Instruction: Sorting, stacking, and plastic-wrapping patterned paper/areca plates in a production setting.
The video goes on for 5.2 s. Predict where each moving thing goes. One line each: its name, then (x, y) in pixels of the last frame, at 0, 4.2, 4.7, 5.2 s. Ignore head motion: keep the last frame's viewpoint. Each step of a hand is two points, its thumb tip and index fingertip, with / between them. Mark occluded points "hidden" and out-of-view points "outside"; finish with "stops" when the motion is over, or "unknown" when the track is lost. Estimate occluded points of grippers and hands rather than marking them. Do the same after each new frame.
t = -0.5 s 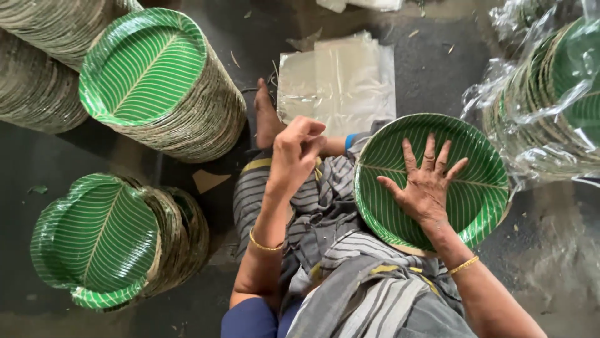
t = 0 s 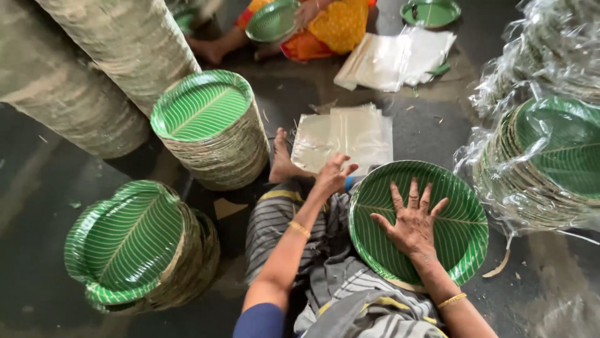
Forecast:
right hand: (374, 215)/(394, 181) (384, 216)/(412, 193) (380, 216)/(407, 192) (378, 214)/(405, 191)

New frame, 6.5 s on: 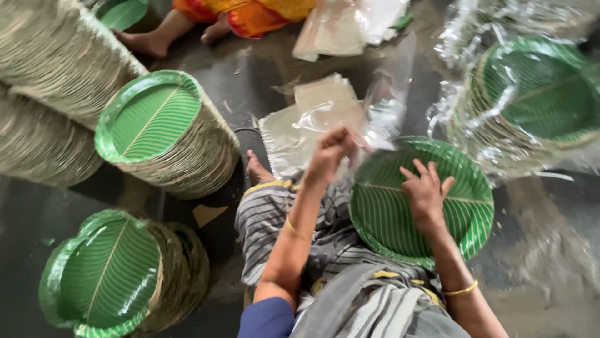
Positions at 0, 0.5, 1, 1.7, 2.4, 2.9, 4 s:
stack of green leaf-patterned plates: (422, 200) (435, 201) stops
clear plastic bag: (382, 108) (415, 174) (426, 176) (436, 181) (435, 178) (421, 189) (392, 196)
left hand: (352, 143)/(354, 146) (414, 219)/(409, 211) (404, 238)/(403, 218) (424, 240)/(424, 219) (425, 217)/(431, 204) (397, 193)/(398, 197) (410, 168)/(408, 156)
right hand: (403, 186)/(408, 165) (460, 204)/(457, 200) (468, 206)/(463, 199) (448, 205)/(448, 208) (441, 211)/(439, 212) (424, 216)/(419, 219) (448, 166)/(472, 130)

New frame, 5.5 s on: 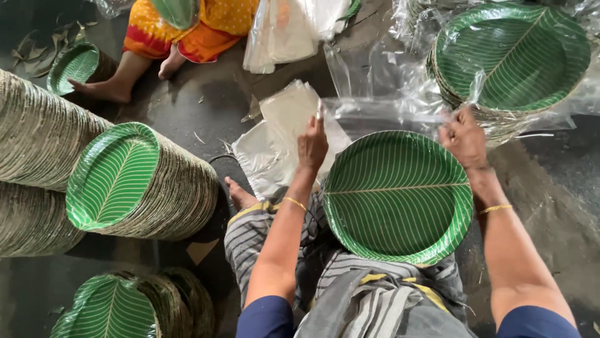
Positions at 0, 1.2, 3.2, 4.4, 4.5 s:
clear plastic bag: (384, 105) (398, 143) hidden hidden hidden
left hand: (318, 129)/(319, 105) (336, 175)/(322, 179) (251, 219)/(242, 216) (322, 216)/(314, 204) (327, 217)/(322, 205)
right hand: (441, 128)/(438, 114) (465, 153)/(451, 136) unknown

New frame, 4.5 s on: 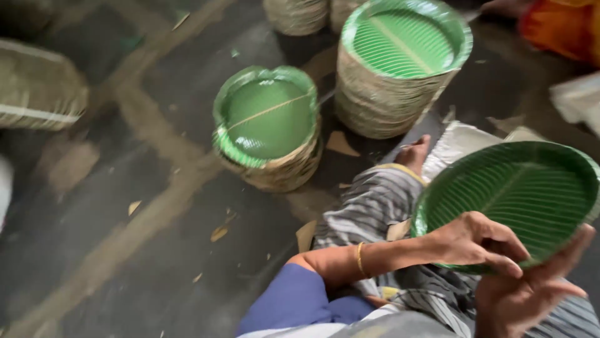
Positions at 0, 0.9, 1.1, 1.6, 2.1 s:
round green leaf-patterned plate: (506, 205) (453, 218) (446, 220) (477, 220) (437, 189)
bunch of bent green plates: (266, 114) (266, 114) (274, 106) (266, 98) (276, 103)
left hand: (513, 275)/(519, 261) (341, 143)/(336, 133) (317, 136)/(314, 135) (291, 117)/(291, 116) (304, 117)/(303, 120)

